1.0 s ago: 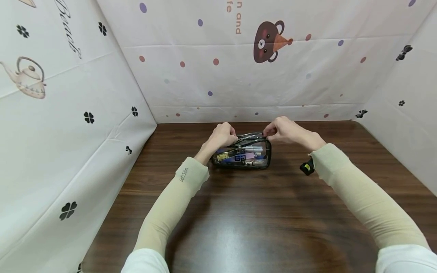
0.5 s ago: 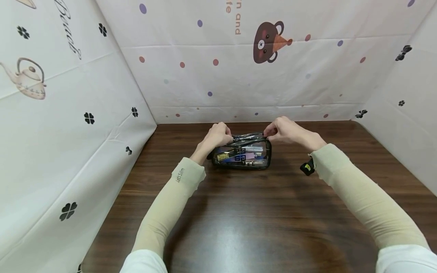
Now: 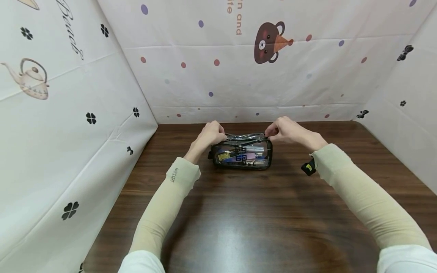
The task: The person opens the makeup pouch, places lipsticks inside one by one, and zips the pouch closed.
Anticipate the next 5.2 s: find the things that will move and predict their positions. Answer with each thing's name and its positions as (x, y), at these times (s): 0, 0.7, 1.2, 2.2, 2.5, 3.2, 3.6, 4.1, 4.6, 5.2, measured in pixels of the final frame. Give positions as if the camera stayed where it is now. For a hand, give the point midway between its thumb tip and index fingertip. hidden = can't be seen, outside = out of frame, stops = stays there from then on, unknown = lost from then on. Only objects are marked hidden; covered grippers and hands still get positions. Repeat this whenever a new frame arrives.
left hand: (223, 138) (220, 138) (216, 137) (213, 137) (213, 136) (214, 137) (214, 136) (214, 136) (214, 137) (214, 144)
right hand: (270, 137) (271, 138) (271, 137) (252, 132) (229, 136) (222, 139) stops

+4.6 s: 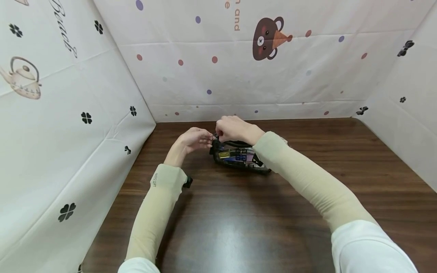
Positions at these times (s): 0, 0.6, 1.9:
left hand: (213, 136) (212, 143) (221, 142)
right hand: (224, 138) (223, 139) (234, 122)

